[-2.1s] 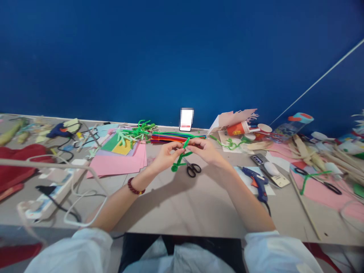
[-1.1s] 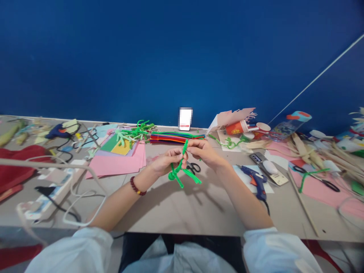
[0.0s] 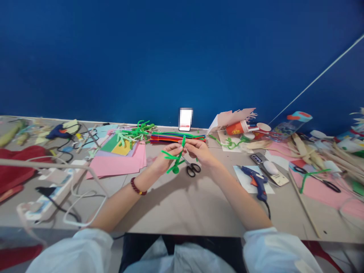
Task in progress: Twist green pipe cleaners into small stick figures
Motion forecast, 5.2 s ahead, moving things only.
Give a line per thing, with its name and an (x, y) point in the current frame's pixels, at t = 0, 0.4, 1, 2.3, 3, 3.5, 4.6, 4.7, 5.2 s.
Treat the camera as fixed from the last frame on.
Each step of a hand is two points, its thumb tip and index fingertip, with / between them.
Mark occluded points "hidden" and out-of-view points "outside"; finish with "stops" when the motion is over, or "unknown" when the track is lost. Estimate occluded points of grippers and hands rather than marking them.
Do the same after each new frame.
green pipe cleaner stick figure: (180, 157) (180, 159) (186, 150) (180, 165) (185, 158) (179, 161) (179, 163) (178, 165) (186, 156)
left hand: (183, 149)/(183, 151) (179, 145)/(184, 153) (183, 150)/(183, 151) (184, 155)/(183, 166) (187, 147)/(186, 155) (183, 151)/(180, 160) (181, 154)/(180, 162) (180, 155)/(179, 163) (178, 144)/(183, 151)
right hand: (184, 145)/(182, 146) (184, 144)/(187, 149) (188, 141)/(189, 145) (187, 150)/(188, 152) (184, 142)/(186, 145) (184, 147)/(185, 153) (183, 151)/(183, 154) (182, 151)/(181, 158) (188, 144)/(191, 148)

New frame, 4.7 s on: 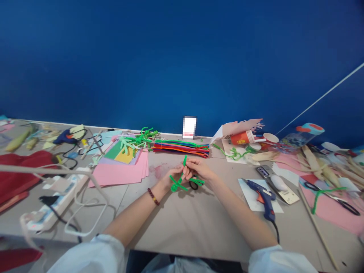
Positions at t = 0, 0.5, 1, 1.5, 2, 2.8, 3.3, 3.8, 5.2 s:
green pipe cleaner stick figure: (181, 177) (190, 167) (188, 167) (186, 176) (190, 171) stops
left hand: (183, 165)/(182, 173) (182, 154)/(187, 160) (189, 164)/(189, 165) (187, 167)/(187, 172) (184, 159)/(183, 159) (191, 168)/(191, 168) (191, 162)/(191, 171) (190, 164)/(190, 170) (194, 168)/(194, 168)
right hand: (186, 163)/(185, 169) (192, 155)/(195, 158) (188, 158)/(190, 161) (187, 161)/(188, 167) (191, 158)/(193, 161) (191, 159)/(192, 163) (190, 160)/(189, 160) (189, 160)/(192, 165) (189, 163)/(191, 165)

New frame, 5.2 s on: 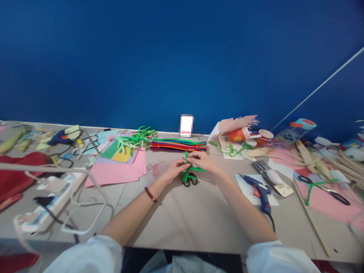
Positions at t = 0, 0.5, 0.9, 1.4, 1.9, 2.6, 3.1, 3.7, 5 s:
green pipe cleaner stick figure: (187, 169) (186, 171) (186, 168) (183, 173) (193, 164) (191, 167) (188, 168) (189, 173) (185, 172)
left hand: (191, 165)/(191, 166) (187, 165)/(189, 169) (189, 163)/(187, 161) (186, 166)/(185, 169) (176, 153)/(179, 152) (187, 164)/(187, 163) (187, 164)/(186, 168) (189, 168)/(189, 173) (185, 164)/(186, 171)
right hand: (186, 160)/(188, 162) (187, 159)/(190, 164) (188, 156)/(190, 159) (185, 160)/(186, 165) (192, 153)/(195, 156) (191, 158)/(192, 161) (187, 159)/(187, 162) (189, 162)/(188, 164) (185, 159)/(184, 164)

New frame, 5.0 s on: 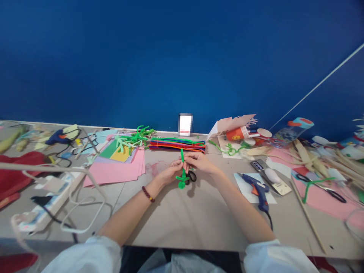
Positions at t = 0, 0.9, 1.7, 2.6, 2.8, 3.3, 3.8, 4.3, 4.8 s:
green pipe cleaner stick figure: (184, 171) (186, 167) (186, 170) (188, 165) (187, 166) (184, 173) (189, 161) (187, 164) (186, 165)
left hand: (184, 163)/(185, 170) (187, 161)/(187, 161) (187, 165)/(188, 167) (189, 162)/(186, 162) (188, 162)/(187, 163) (185, 171)/(185, 173) (173, 152)/(179, 152) (184, 161)/(185, 161) (186, 164)/(187, 162)
right hand: (183, 159)/(183, 164) (186, 156)/(184, 159) (189, 159)/(187, 160) (185, 156)/(184, 157) (185, 156)/(184, 158) (183, 159)/(186, 169) (190, 152)/(191, 154) (189, 155)/(188, 158) (188, 155)/(188, 158)

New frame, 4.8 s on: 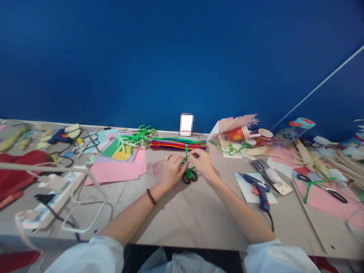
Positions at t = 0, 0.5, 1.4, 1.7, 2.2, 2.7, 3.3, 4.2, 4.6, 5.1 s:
green pipe cleaner stick figure: (187, 165) (187, 167) (181, 168) (186, 164) (187, 167) (186, 172) (189, 165) (187, 165) (190, 159) (186, 159)
left hand: (187, 163)/(188, 162) (187, 160)/(187, 167) (182, 161)/(183, 170) (188, 160)/(186, 158) (191, 164)/(191, 163) (186, 170)/(188, 174) (190, 162)/(188, 161) (186, 160)/(187, 162) (176, 155)/(177, 152) (186, 162)/(187, 161)
right hand: (189, 154)/(189, 157) (188, 156)/(189, 159) (184, 157)/(185, 161) (187, 154)/(187, 157) (189, 158)/(188, 160) (186, 163)/(188, 167) (187, 157)/(187, 158) (187, 155)/(189, 158) (192, 151)/(191, 153) (186, 156)/(185, 157)

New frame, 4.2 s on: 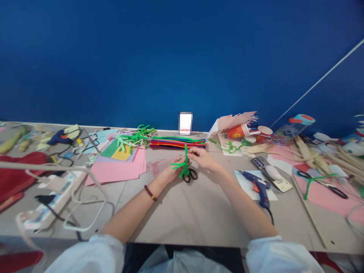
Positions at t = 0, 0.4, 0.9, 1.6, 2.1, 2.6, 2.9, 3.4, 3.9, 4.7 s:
green pipe cleaner stick figure: (186, 164) (190, 158) (185, 158) (190, 174) (190, 164) (186, 154) (185, 157) (187, 165) (192, 184) (187, 159)
left hand: (185, 159)/(187, 161) (175, 154)/(177, 151) (185, 161)/(186, 160) (187, 170)/(188, 173) (187, 159)/(188, 156) (184, 157)/(184, 154) (186, 157)/(186, 157) (189, 162)/(189, 164) (190, 181)/(192, 186) (184, 158)/(185, 157)
right hand: (186, 154)/(189, 157) (191, 150)/(191, 152) (185, 154)/(184, 155) (187, 163)/(188, 166) (188, 154)/(190, 157) (187, 152)/(186, 153) (186, 153)/(185, 155) (189, 155)/(188, 159) (195, 175)/(194, 177) (187, 152)/(189, 153)

